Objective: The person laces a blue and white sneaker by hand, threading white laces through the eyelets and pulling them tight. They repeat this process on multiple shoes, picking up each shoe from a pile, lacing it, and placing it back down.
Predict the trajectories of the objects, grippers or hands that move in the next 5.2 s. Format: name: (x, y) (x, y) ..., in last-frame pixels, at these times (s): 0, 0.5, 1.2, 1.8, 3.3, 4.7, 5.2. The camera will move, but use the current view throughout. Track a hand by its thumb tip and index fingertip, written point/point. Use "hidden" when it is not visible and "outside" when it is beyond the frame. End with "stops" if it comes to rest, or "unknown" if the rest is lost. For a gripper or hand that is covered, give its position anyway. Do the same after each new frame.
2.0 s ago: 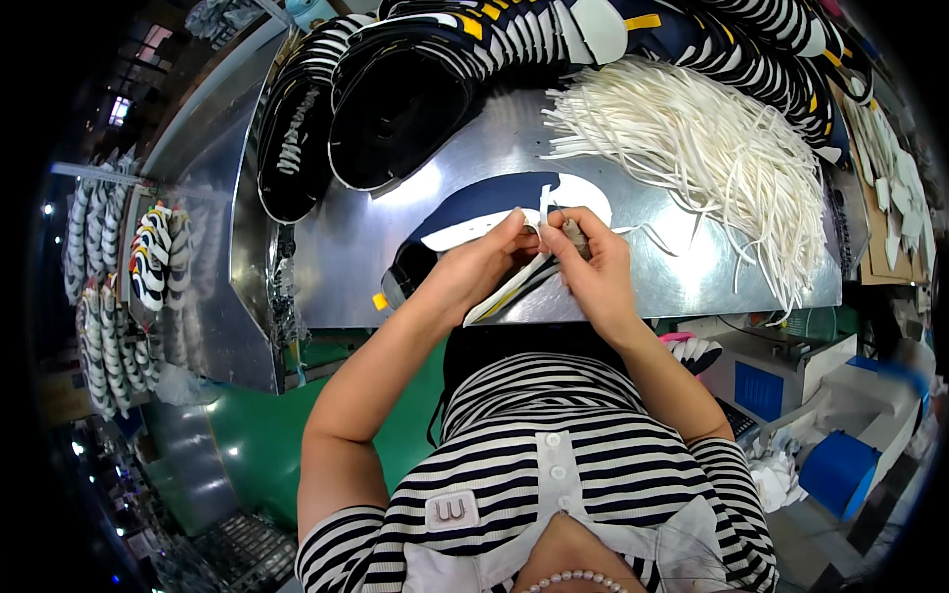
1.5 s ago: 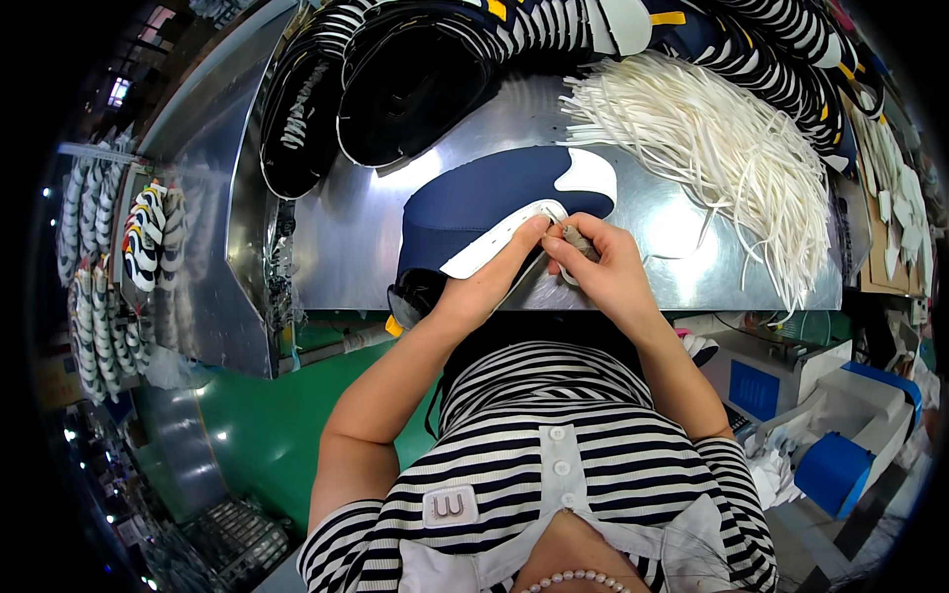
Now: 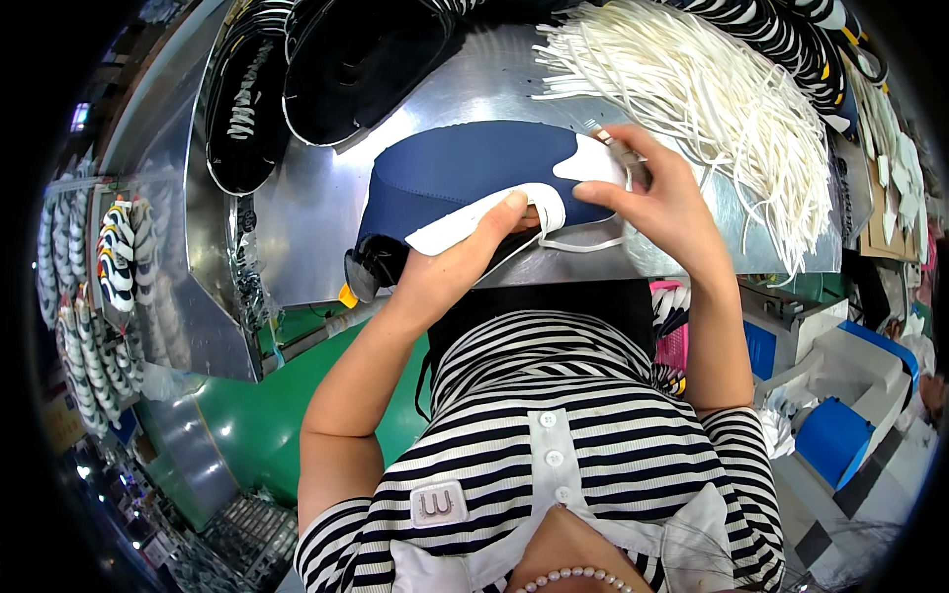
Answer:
navy and white sneaker upper: (482, 193) (463, 167) (395, 54) (494, 200) (502, 191) (499, 203) (519, 194)
white shoelace: (564, 242) (549, 177) (499, 199) (548, 202) (553, 178) (558, 271) (442, 194)
small lacing awl: (617, 151) (608, 168) (592, 162) (577, 156) (588, 222) (643, 181) (662, 175)
left hand: (516, 195)/(524, 195) (501, 220)/(494, 198) (384, 145)/(377, 121) (523, 212)/(506, 193) (544, 213)/(531, 199) (533, 243)/(533, 233) (350, 182)/(344, 173)
right hand: (580, 184)/(604, 138) (571, 169)/(571, 163) (631, 357)/(638, 347) (531, 161)/(538, 161) (570, 220)/(578, 213) (594, 185)/(621, 163) (613, 185)/(637, 162)

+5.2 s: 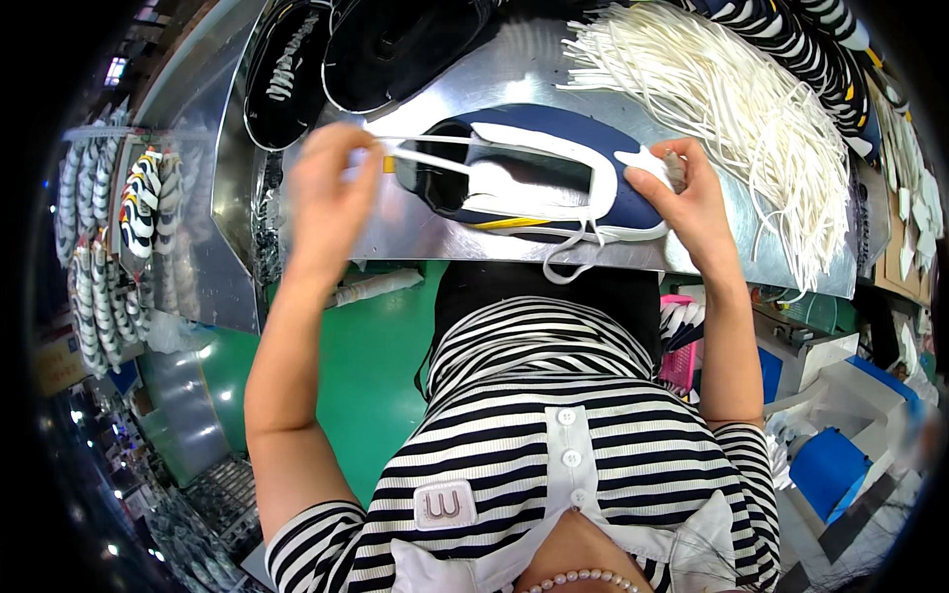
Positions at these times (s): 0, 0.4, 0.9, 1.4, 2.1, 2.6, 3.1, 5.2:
navy and white sneaker upper: (534, 175) (559, 175) (571, 167) (555, 182) (549, 187) (548, 181) (533, 193) (541, 176)
white shoelace: (460, 166) (545, 200) (614, 203) (600, 214) (598, 217) (591, 209) (592, 190) (573, 192)
small lacing awl: (675, 169) (674, 167) (649, 171) (610, 178) (620, 192) (646, 147) (597, 133) (596, 244)
left hand: (373, 145)/(370, 137) (464, 235)/(471, 230) (591, 167)/(586, 145) (582, 172)/(573, 173) (575, 187)/(570, 190) (560, 172)/(555, 197) (543, 200)/(556, 195) (550, 221)/(532, 204)
right hand: (625, 173)/(652, 155) (644, 176)/(671, 154) (615, 167)/(614, 163) (587, 184)/(608, 156) (613, 191)/(617, 192) (620, 150)/(623, 143) (592, 142)/(599, 136) (591, 244)/(593, 235)

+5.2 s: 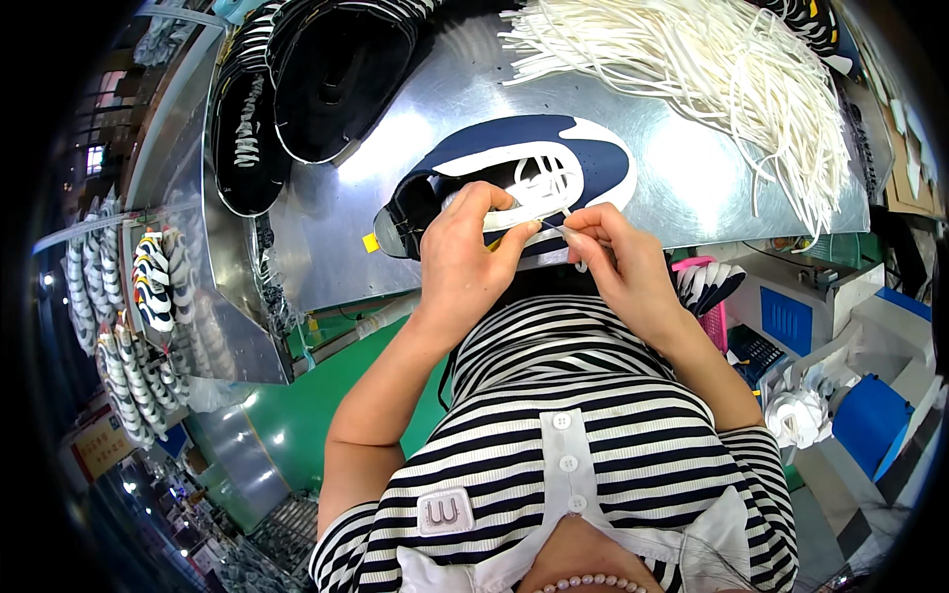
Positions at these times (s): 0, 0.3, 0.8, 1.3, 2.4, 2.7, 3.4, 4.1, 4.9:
navy and white sneaker upper: (507, 181) (505, 184) (509, 196) (513, 210) (491, 204) (493, 200) (508, 192) (506, 148) (500, 174)
white shoelace: (543, 190) (541, 192) (555, 223) (557, 210) (520, 229) (521, 224) (542, 203) (561, 159) (549, 161)
small lacing awl: (578, 237) (562, 227) (621, 220) (704, 50) (539, 204) (535, 188) (598, 240) (610, 193) (590, 145)
left hand: (527, 225)/(504, 212) (534, 233)/(511, 219) (530, 255)/(522, 243) (533, 270)/(517, 243) (502, 226)/(479, 191) (499, 219)/(478, 179) (514, 247)/(498, 207) (538, 219)/(538, 193) (549, 206)/(527, 185)
right hand: (572, 239)/(574, 229) (561, 230)/(569, 222) (590, 235)/(587, 206) (590, 96)/(583, 54) (531, 215)/(537, 192) (543, 209)/(547, 186) (575, 237)/(593, 224) (567, 211)/(568, 216) (555, 146)/(558, 136)

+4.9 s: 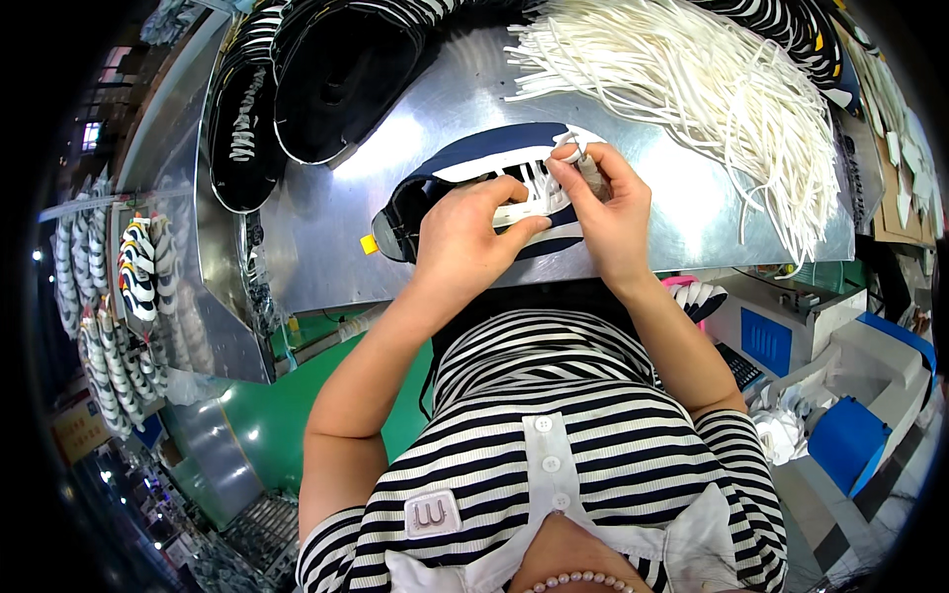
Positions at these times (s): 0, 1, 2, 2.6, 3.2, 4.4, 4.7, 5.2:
navy and white sneaker upper: (497, 190) (501, 189) (494, 214) (501, 217) (483, 220) (496, 215) (495, 219) (509, 218)
white shoelace: (546, 181) (552, 191) (539, 248) (543, 224) (531, 229) (527, 224) (524, 220) (515, 228)
small lacing awl: (587, 168) (594, 237) (540, 209) (610, 164) (553, 185) (571, 192) (615, 186) (548, 324)
left hand: (542, 224)/(522, 202) (544, 220)/(520, 207) (520, 253)/(519, 244) (527, 256)/(510, 199) (516, 213)/(481, 186) (506, 208)/(466, 169) (502, 224)/(480, 175) (492, 188)/(483, 171)
right hand: (554, 166)/(557, 156) (580, 234)/(587, 232) (540, 224)/(537, 202) (576, 161)/(569, 144) (532, 194)/(535, 178) (551, 196)/(556, 177) (573, 196)/(571, 165) (520, 312)/(505, 306)

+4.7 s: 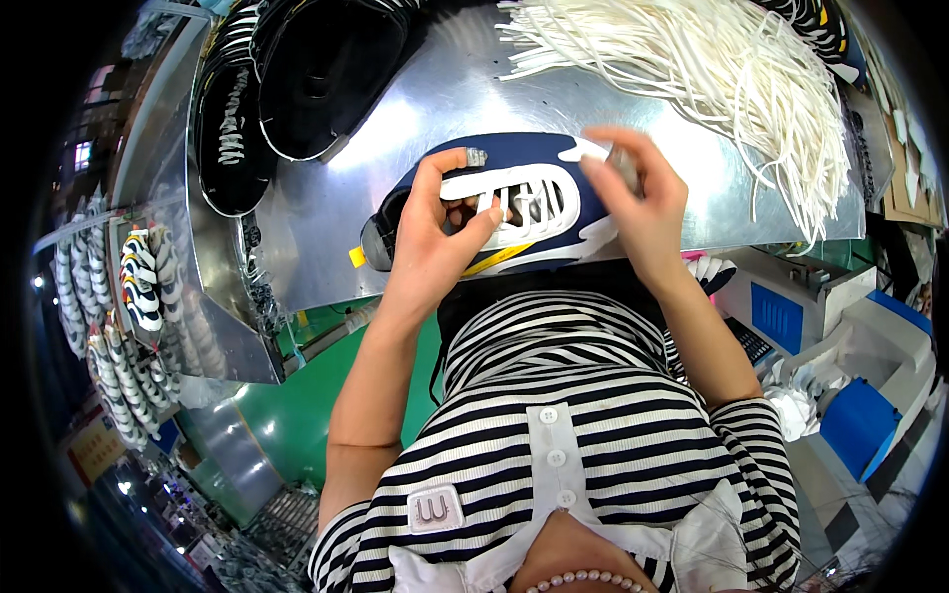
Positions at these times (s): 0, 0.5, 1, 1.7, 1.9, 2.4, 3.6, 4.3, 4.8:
navy and white sneaker upper: (497, 205) (511, 204) (497, 200) (485, 199) (486, 195) (496, 191) (508, 223) (224, 256) (251, 117)
white shoelace: (528, 205) (518, 215) (527, 197) (512, 187) (515, 186) (525, 186) (541, 215) (322, 140) (255, 127)
small lacing awl: (623, 166) (558, 315) (611, 246) (557, 202) (565, 219) (551, 229) (579, 141) (508, 169) (601, 188)
left hand: (505, 209)/(478, 159) (491, 173)/(481, 155) (484, 251)/(467, 207) (516, 226)/(488, 205) (514, 224)/(486, 202) (518, 240)/(506, 220) (503, 284)/(493, 242) (256, 262)/(258, 233) (268, 74)/(268, 76)
right hand: (579, 177)/(575, 145) (528, 303)/(512, 299) (585, 258)/(573, 253) (516, 204)/(520, 205) (538, 226)/(549, 209) (532, 230)/(543, 228) (560, 146)/(572, 131) (501, 180)/(497, 174) (572, 192)/(579, 183)

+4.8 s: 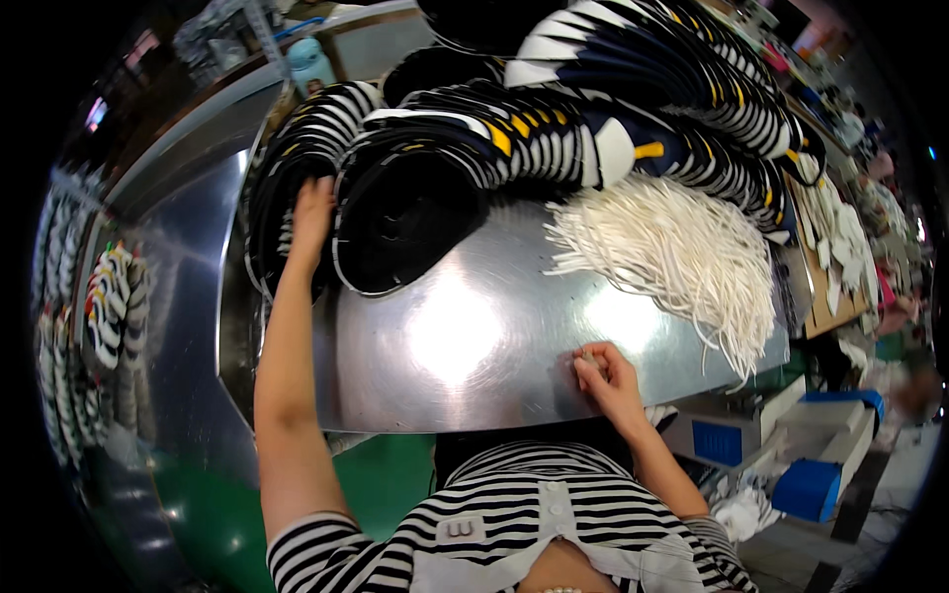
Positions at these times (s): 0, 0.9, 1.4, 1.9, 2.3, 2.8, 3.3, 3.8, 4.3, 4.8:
navy and white sneaker upper: (289, 222) (289, 243) stops
small lacing awl: (593, 360) (635, 251) (614, 292) (591, 333) (573, 363) (571, 356) (565, 389) (566, 384) (579, 352) (590, 322)
navy and white sneaker upper: (403, 219) (484, 353) (510, 363) (476, 381) (479, 400) (502, 353) (506, 377) (493, 405) (500, 357) (480, 357)
white shoelace: hidden hidden (855, 461) (523, 426) (564, 418) (551, 376) (553, 396) (548, 403) (536, 398) (524, 394)
left hand: (318, 186)/(310, 185) (572, 423)/(565, 381) (578, 293)/(580, 252) (480, 375)/(462, 361) (516, 360)/(522, 380) (531, 351)/(540, 341) (536, 378)/(539, 373) (537, 404)/(541, 379) (536, 374)/(537, 361) (515, 359)/(511, 355)
right hand: (572, 364)/(575, 356) (615, 257)/(617, 247) (843, 457)/(850, 449) (521, 402)/(518, 398) (551, 365)/(550, 360) (550, 355)/(544, 358) (563, 392)/(557, 384) (567, 389)/(565, 378) (600, 354)/(601, 323) (558, 337)/(568, 309)

